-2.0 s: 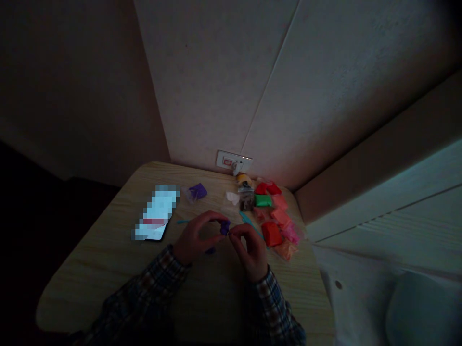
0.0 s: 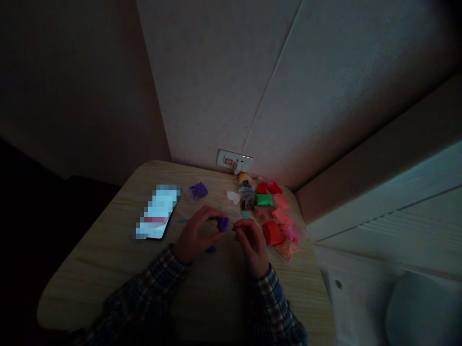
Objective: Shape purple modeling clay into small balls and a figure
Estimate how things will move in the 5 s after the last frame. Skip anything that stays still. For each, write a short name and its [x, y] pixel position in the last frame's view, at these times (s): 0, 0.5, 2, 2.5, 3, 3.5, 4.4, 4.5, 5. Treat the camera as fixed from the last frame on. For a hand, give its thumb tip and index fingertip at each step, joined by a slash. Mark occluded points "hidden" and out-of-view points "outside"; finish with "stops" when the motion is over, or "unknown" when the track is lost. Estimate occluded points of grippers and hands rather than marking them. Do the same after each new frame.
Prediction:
purple clay lump: [211, 249] [211, 249] [210, 248] [209, 245] [209, 224] [220, 238] [216, 245] stops
left hand: [223, 233]/[226, 219] [224, 234]/[228, 219] [216, 262]/[218, 244] [207, 251]/[214, 243] [212, 229]/[213, 223] [218, 245]/[219, 229] [219, 246]/[219, 241] [219, 246]/[219, 241] [221, 242]/[221, 240]
right hand: [238, 230]/[235, 227] [231, 233]/[231, 223] [227, 233]/[228, 223] [225, 235]/[225, 224] [227, 235]/[228, 223] [223, 242]/[217, 232] [223, 245]/[218, 244] [222, 246]/[218, 243] [225, 243]/[221, 242]

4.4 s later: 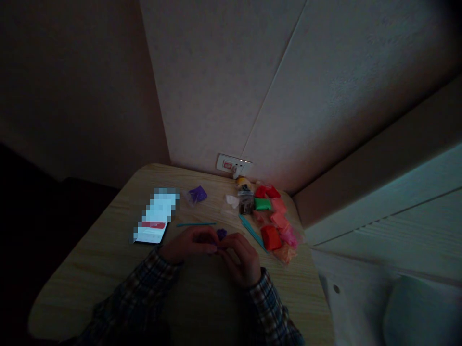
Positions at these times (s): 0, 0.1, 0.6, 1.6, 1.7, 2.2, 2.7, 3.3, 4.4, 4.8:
purple clay lump: [215, 250] [215, 250] [215, 249] [218, 244] [217, 246] [216, 246] [213, 244] [195, 232] [194, 233] hidden
left hand: [218, 252]/[218, 246] [218, 251]/[217, 246] [220, 247]/[219, 245] [219, 243]/[218, 242] [219, 244]/[219, 243] [222, 241]/[221, 242] [221, 239]/[217, 237] [200, 235]/[203, 235] [212, 227]/[211, 229] [217, 237]/[219, 230]
right hand: [221, 250]/[217, 249] [221, 251]/[217, 248] [224, 248]/[220, 247] [224, 246]/[217, 241] [225, 246]/[219, 244] [228, 244]/[222, 238] [229, 241]/[224, 239] [242, 234]/[235, 235] [236, 234]/[229, 235] [235, 233]/[233, 234]

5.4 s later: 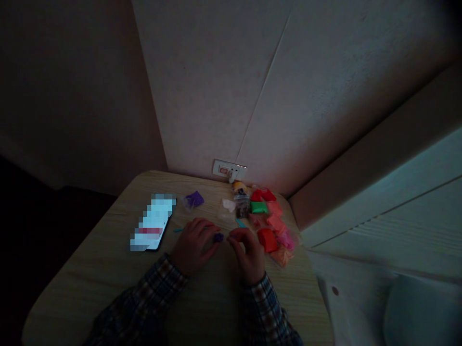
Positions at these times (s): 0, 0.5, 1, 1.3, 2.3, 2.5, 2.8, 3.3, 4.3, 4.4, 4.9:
small purple clay ball: [229, 238] [226, 238] hidden hidden [210, 233] [209, 231] [203, 229] hidden hidden hidden hidden
left hand: [216, 242]/[220, 231] [214, 238]/[219, 234] [219, 245]/[222, 237] [220, 245]/[223, 236] [212, 235]/[214, 232] [208, 229]/[211, 230] [206, 232]/[202, 227] [203, 226]/[207, 220] [204, 225]/[206, 227] [205, 227]/[205, 229] [208, 230]/[206, 226]

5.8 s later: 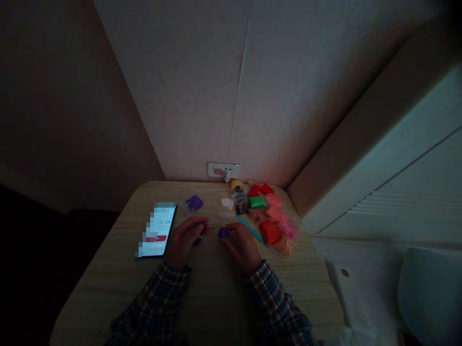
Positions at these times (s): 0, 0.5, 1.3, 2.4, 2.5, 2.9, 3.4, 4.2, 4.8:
left hand: [204, 226]/[206, 221] [216, 240]/[216, 237] [214, 239]/[212, 235] [219, 246]/[213, 231] [219, 246]/[214, 232] [219, 245]/[213, 234] [218, 243]/[219, 238] [199, 244]/[202, 238] [206, 238]/[215, 225]
right hand: [223, 238]/[224, 231] [225, 239]/[227, 232] [227, 239]/[228, 231] [221, 246]/[216, 239] [221, 246]/[216, 241] [218, 250]/[215, 241] [222, 245]/[218, 241] [233, 235]/[227, 232] [230, 235]/[229, 232]

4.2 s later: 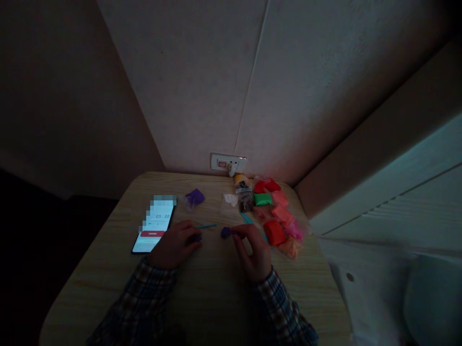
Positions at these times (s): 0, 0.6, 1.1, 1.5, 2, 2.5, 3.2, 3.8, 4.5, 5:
purple clay figure made of small balls: [226, 233] [226, 233] [226, 233] [226, 233] [228, 233] [228, 230] [224, 229] [217, 227] [220, 231] [219, 233]
purple clay lump: [196, 237] [205, 233] [208, 229] [208, 228] hidden hidden hidden hidden hidden hidden
small purple clay ball: hidden hidden hidden hidden hidden [241, 227] hidden hidden [239, 230] [229, 237]
left hand: [199, 241]/[203, 235] [207, 235]/[217, 222] [205, 228]/[210, 219] [202, 227]/[209, 220] [228, 244]/[230, 225] [227, 233]/[231, 224] [223, 232]/[227, 220] [214, 228]/[218, 220] [218, 233]/[221, 218] [215, 233]/[219, 220]
right hand: [236, 236]/[230, 232] [234, 236]/[232, 232] [236, 234]/[232, 234] [237, 232]/[233, 232] [243, 228]/[237, 227] [246, 227]/[244, 223] [240, 232]/[238, 230] [242, 232]/[237, 228] [240, 234]/[239, 229] [235, 243]/[230, 239]

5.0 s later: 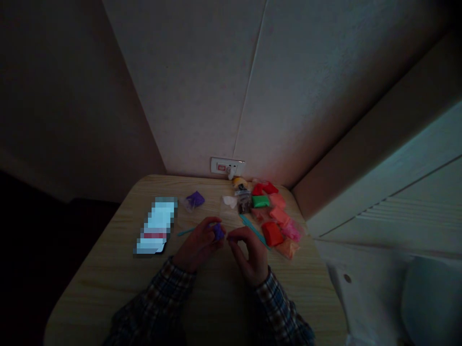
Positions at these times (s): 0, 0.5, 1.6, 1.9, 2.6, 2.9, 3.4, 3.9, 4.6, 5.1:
purple clay figure made of small balls: [218, 233] [217, 232] [222, 237] [222, 238] [221, 241] [220, 244] [225, 239] [229, 229] [227, 236] [221, 236]
left hand: [214, 233]/[218, 221] [215, 231]/[219, 225] [221, 242]/[223, 232] [222, 243]/[223, 232] [221, 245]/[223, 239] [225, 243]/[225, 237] [216, 230]/[227, 229] [205, 223]/[212, 223] [208, 232]/[211, 224] [206, 233]/[209, 225]
right hand: [233, 243]/[229, 239] [232, 242]/[230, 237] [232, 243]/[230, 241] [231, 243]/[230, 241] [225, 253]/[231, 225] [218, 256]/[218, 228] [223, 249]/[224, 229] [227, 241]/[228, 224] [225, 243]/[225, 228] [220, 249]/[219, 233]

